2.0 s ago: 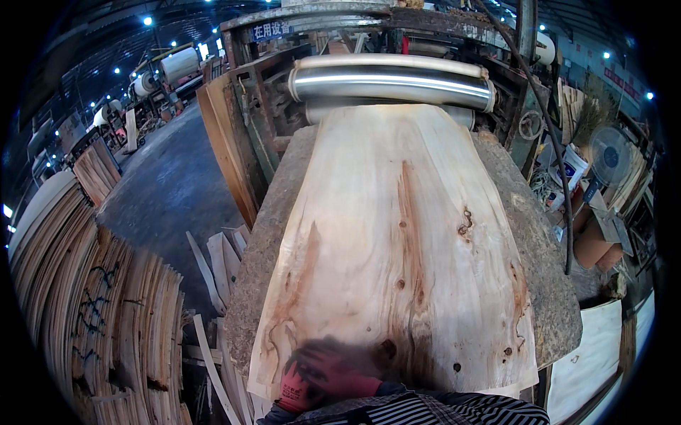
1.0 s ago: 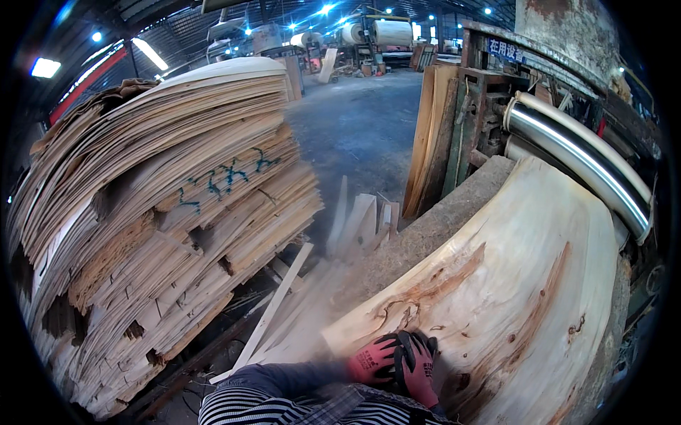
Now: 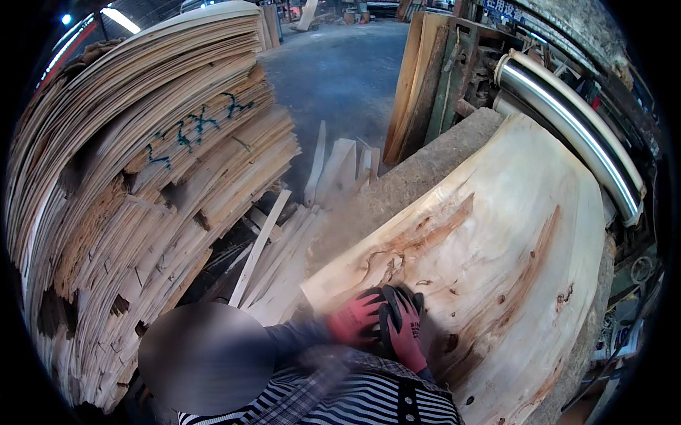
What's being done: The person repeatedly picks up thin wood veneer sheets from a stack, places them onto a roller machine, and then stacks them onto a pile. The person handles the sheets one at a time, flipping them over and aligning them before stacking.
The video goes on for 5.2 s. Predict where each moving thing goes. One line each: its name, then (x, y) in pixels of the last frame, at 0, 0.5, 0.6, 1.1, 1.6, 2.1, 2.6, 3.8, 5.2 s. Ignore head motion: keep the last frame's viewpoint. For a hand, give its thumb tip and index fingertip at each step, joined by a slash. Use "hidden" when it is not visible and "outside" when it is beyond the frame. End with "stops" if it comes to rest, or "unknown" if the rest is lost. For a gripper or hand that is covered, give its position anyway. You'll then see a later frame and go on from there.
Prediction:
left hand: (376, 338)/(393, 316) (372, 341)/(385, 319) (369, 340)/(383, 319) (365, 337)/(380, 313) stops
right hand: (385, 315)/(392, 292) (384, 316)/(391, 293) (382, 316)/(390, 292) (372, 312)/(382, 291) stops

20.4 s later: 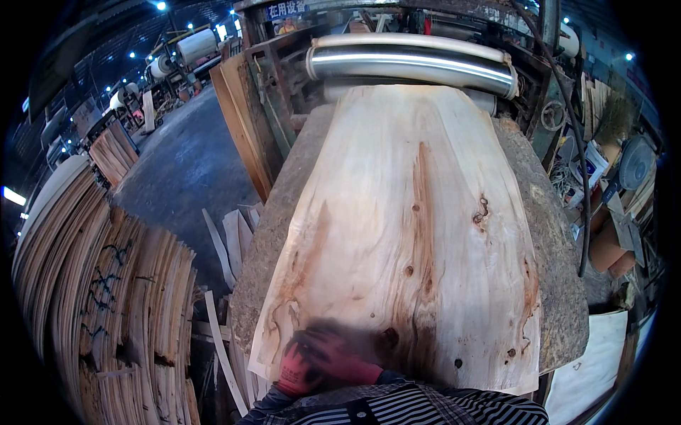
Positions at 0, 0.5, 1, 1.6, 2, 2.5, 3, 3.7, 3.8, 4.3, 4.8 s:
pale veneer sheet with reddish streaks and dark knots: (399, 224) (399, 224) (399, 224) (399, 224) (399, 224) (392, 251) (412, 151) (409, 204) (406, 193) (406, 184) (400, 176)
left hand: (325, 377)/(320, 350) (325, 376)/(319, 350) (325, 376)/(319, 350) (329, 378)/(324, 351) (314, 379)/(302, 342) (282, 367)/(264, 328) (234, 344)/(213, 315) (301, 347)/(277, 325) (295, 346)/(276, 325) (288, 351)/(281, 329) (305, 364)/(309, 353)
right hand: (308, 355)/(302, 336) (308, 356)/(302, 335) (308, 354)/(303, 338) (310, 358)/(305, 337) (310, 362)/(308, 335) (369, 405)/(389, 374) (512, 336)/(531, 307) (393, 345)/(400, 318) (391, 326)/(398, 298) (394, 310)/(397, 286) (396, 311)/(402, 283)

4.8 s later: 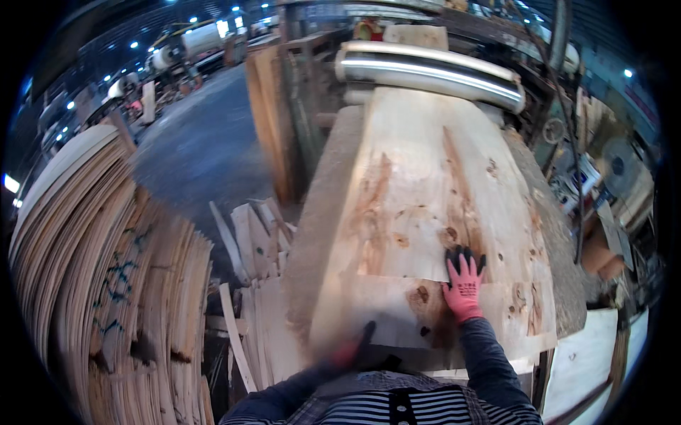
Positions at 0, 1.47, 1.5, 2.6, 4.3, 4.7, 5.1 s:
pale veneer sheet with brown knots: (415, 306) (430, 281) (421, 282) (443, 149) hidden hidden hidden
veneer sheet with brown streaks and a split: hidden (337, 275) (337, 275) (439, 239) (501, 123) (508, 90) (452, 161)
left hand: (366, 341)/(368, 330) (399, 415)/(419, 386) (387, 412)/(406, 382) (354, 344)/(333, 308) (395, 341)/(385, 307) stops
right hand: (444, 286)/(451, 260) (511, 391)/(527, 373) (498, 398)/(513, 381) (443, 346)/(455, 303) (575, 127)/(577, 118) (573, 128)/(571, 90) (461, 239)/(459, 218)

